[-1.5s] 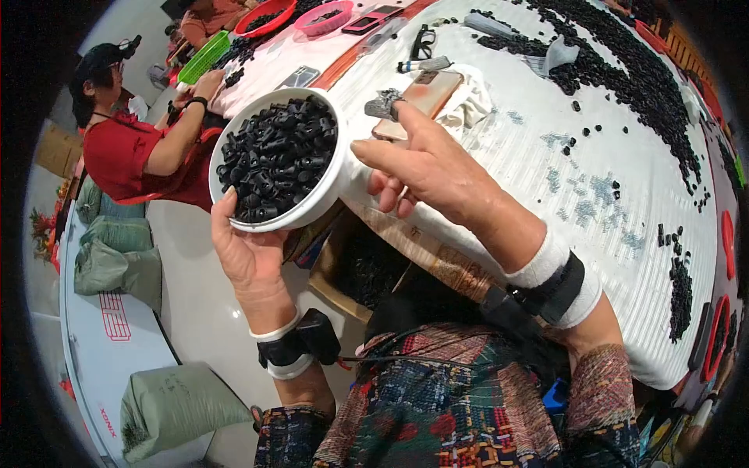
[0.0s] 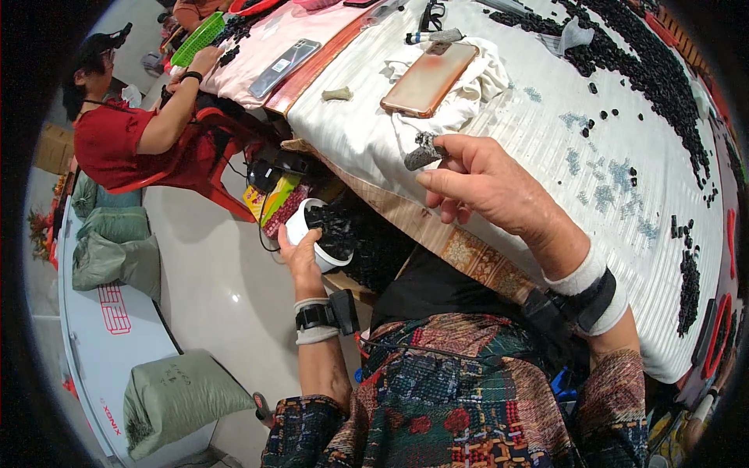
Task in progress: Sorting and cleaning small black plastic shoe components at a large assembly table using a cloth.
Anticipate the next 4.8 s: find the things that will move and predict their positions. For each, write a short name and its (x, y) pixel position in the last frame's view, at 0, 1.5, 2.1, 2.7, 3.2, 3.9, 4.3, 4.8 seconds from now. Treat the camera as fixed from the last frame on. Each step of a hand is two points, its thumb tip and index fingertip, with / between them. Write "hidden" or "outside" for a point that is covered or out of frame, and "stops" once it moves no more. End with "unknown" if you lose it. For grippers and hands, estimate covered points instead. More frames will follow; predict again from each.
white plastic bowl: (317, 234) (252, 128) (524, 62) (521, 59) (526, 63) (525, 67) (527, 59) (526, 49)
handful of black plastic caps: hidden hidden (591, 59) (591, 59) (571, 70) (576, 84) (604, 152) (629, 171)
left hand: (319, 231)/(288, 221) (208, 167)/(225, 145) (474, 23)/(483, 33) (478, 30)/(488, 39) (474, 34)/(488, 40) (472, 36)/(488, 41) (479, 30)/(492, 39) (475, 22)/(490, 30)
right hand: (424, 175)/(428, 183) (466, 188)/(461, 191) (586, 182)/(574, 186) (629, 99)/(627, 99) (572, 66)/(579, 55) (566, 83)/(567, 69) (597, 148)/(596, 135) (562, 125)/(568, 100)

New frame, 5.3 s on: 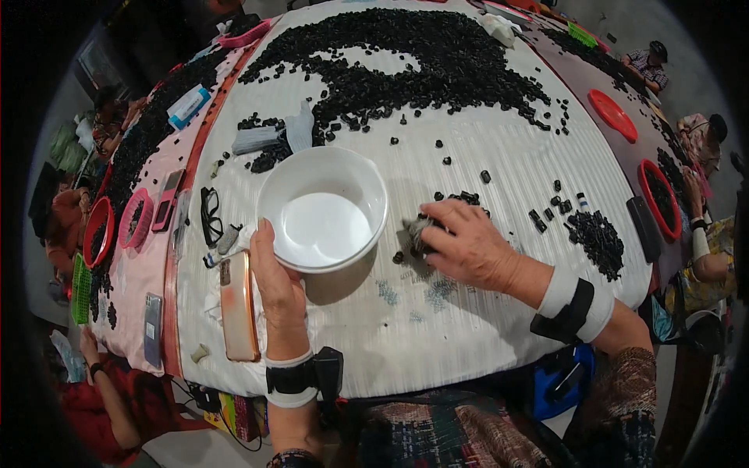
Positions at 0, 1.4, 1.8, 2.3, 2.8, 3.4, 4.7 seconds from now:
white plastic bowl: (322, 209) (336, 181) (359, 147) (388, 146) (303, 185) (315, 170) (306, 179)
handful of black plastic caps: (451, 220) (465, 215) stops
white cloth: (215, 295) (215, 295) (215, 295) (215, 295) (215, 295) (215, 295) (269, 269)
left hand: (261, 223)/(278, 210) (290, 229)/(285, 208) (288, 233)/(283, 214) (378, 255)/(362, 217) (296, 259)/(286, 244) (283, 269)/(272, 250) (284, 270)/(268, 246)
right hand: (436, 258)/(428, 239) (403, 245)/(389, 227) (409, 199)/(407, 184) (437, 194)/(438, 178) (360, 222)/(361, 206) (363, 201)/(359, 188) (339, 221)/(334, 202)

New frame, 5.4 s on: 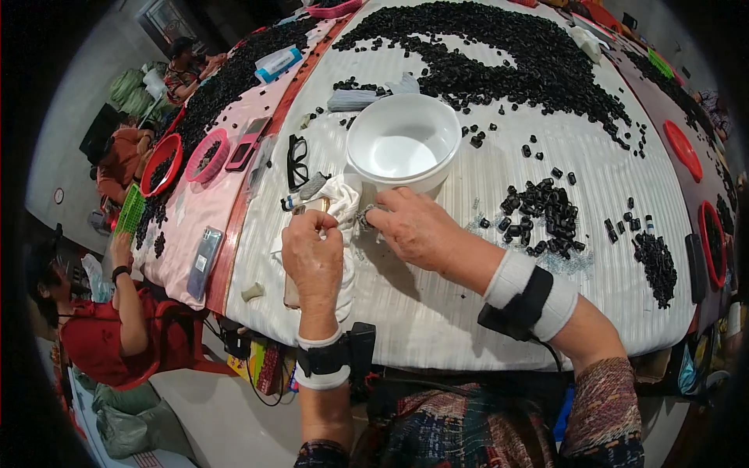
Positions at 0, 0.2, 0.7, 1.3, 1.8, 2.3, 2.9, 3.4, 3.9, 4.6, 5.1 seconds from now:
white cloth: (337, 234) (336, 234) (335, 237) (334, 244) (329, 246) (344, 245) (340, 238) (339, 248) (331, 252) (330, 241) (299, 247)
left hand: (329, 230)/(327, 227) (322, 228)/(321, 224) (320, 228)/(319, 225) (320, 230)/(319, 226) (310, 229)/(308, 226) (333, 229)/(333, 221) (344, 245)/(330, 227) (316, 239)/(302, 242) (302, 240)/(297, 237) (321, 262)/(300, 246) (283, 260)/(274, 247)
right hand: (387, 235)/(378, 223) (368, 237)/(359, 222) (354, 255)/(351, 246) (417, 245)/(404, 235) (363, 292)/(346, 276) (439, 278)/(428, 270) (511, 240)/(502, 231) (501, 263)/(494, 255) (495, 268)/(492, 263) (493, 275)/(493, 276) (488, 278)/(490, 278)

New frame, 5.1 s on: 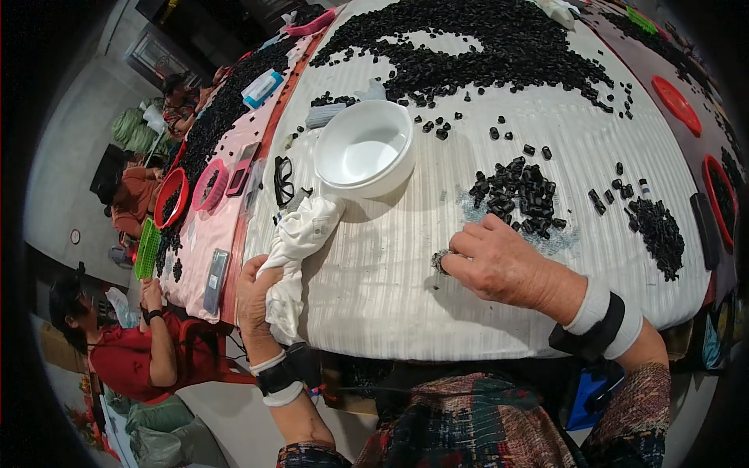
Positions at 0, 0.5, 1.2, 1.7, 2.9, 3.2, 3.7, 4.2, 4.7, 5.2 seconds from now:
handful of black plastic caps: (517, 194) (517, 194) (517, 194) (517, 194) (517, 194) (517, 194) (510, 184) (510, 192) (517, 182) (504, 184)
left hand: (280, 270)/(273, 259) (266, 271)/(262, 267) (250, 260)/(253, 247) (274, 239)/(268, 234) (293, 242)/(277, 223) (402, 230)/(397, 210) (454, 233)/(454, 203) (454, 213)/(439, 182) (410, 132)/(423, 127) (417, 179)/(422, 176)
right hand: (465, 267)/(466, 268) (464, 272)/(464, 273) (465, 274)/(466, 274) (469, 272)/(471, 273) (486, 221)/(468, 199) (506, 242)/(493, 229) (522, 230)/(513, 211) (537, 222)/(525, 201) (519, 231)/(504, 213) (540, 213)/(530, 193)

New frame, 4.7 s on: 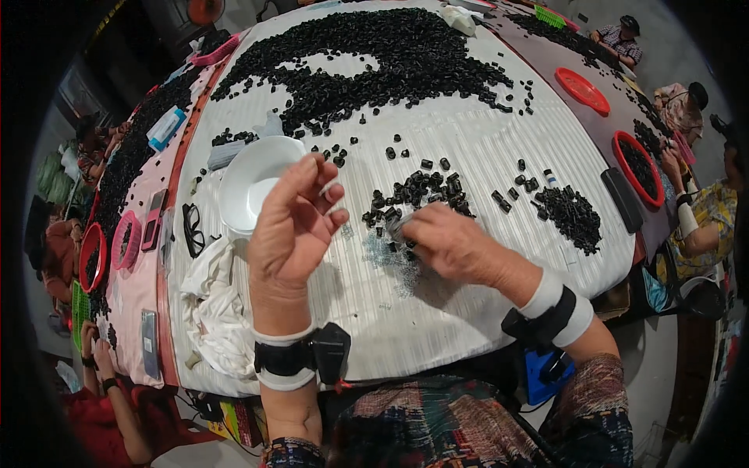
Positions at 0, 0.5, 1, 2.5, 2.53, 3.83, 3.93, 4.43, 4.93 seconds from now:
small black plastic cap: hidden hidden hidden (432, 231) (432, 231) (388, 241) (388, 242) (375, 232) (370, 227)
left hand: (305, 171)/(317, 163) (318, 213)/(322, 209) (324, 219)/(328, 217) (355, 230)/(357, 229) (355, 230)/(358, 229) (375, 243)/(385, 233) (375, 243)/(385, 234) (362, 235)/(374, 227) (360, 232)/(369, 221)
right hand: (425, 245)/(408, 230) (444, 223)/(431, 206) (411, 232)/(397, 220) (445, 235)/(427, 222) (447, 234)/(429, 221) (403, 244)/(392, 226) (403, 245)/(391, 227) (430, 248)/(416, 234) (430, 271)/(412, 262)

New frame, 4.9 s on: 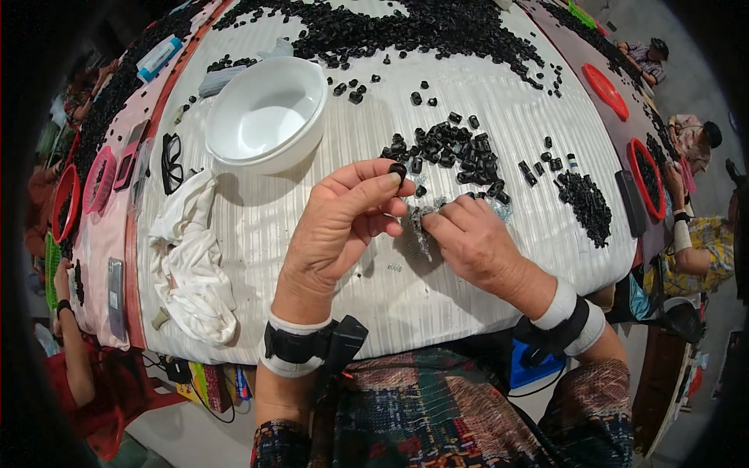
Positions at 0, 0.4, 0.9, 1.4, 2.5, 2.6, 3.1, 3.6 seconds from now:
small black plastic cap: (397, 172) (422, 193) (440, 208) (439, 208) (423, 190) (397, 166) (349, 143) (361, 151)
left hand: (384, 176)/(395, 166) (413, 202)/(416, 188) (435, 220)/(435, 204) (434, 220)/(435, 206) (418, 200)/(418, 184) (388, 176)/(390, 160) (342, 153)/(347, 140) (354, 160)/(358, 149)
right hand: (447, 234)/(430, 222) (465, 215)/(468, 186) (473, 210)/(468, 192) (469, 216)/(462, 198) (463, 207)/(459, 179) (465, 204)/(467, 169) (449, 207)/(438, 191) (433, 190)/(430, 174)

